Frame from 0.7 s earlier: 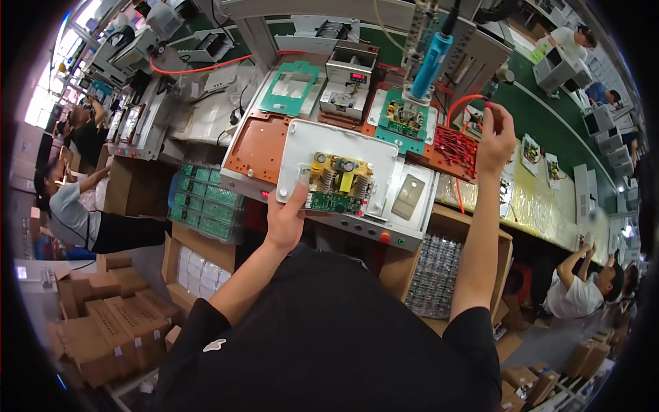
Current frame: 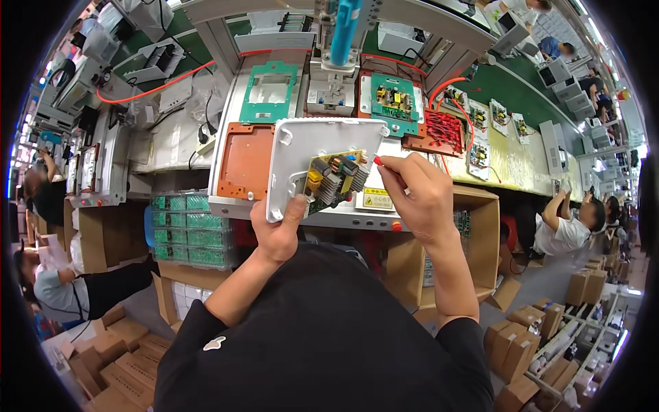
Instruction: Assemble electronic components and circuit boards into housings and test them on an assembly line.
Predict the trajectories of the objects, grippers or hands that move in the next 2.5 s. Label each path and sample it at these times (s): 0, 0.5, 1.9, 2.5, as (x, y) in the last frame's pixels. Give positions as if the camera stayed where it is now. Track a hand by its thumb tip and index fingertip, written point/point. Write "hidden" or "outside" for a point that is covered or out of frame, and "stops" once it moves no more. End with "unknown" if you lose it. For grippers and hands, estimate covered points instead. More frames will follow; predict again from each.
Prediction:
white housing with circuit board: (324, 168) (330, 175) (325, 185) (489, 193)
short wire with red connector: (379, 162) (380, 167) (364, 212) (507, 195)
left hand: (300, 197)/(300, 202) (310, 208)/(305, 212) (298, 175)/(306, 172) (337, 235)/(344, 230)
right hand: (387, 168)/(386, 162) (390, 175)/(390, 168) (393, 228)/(393, 209) (488, 209)/(483, 207)

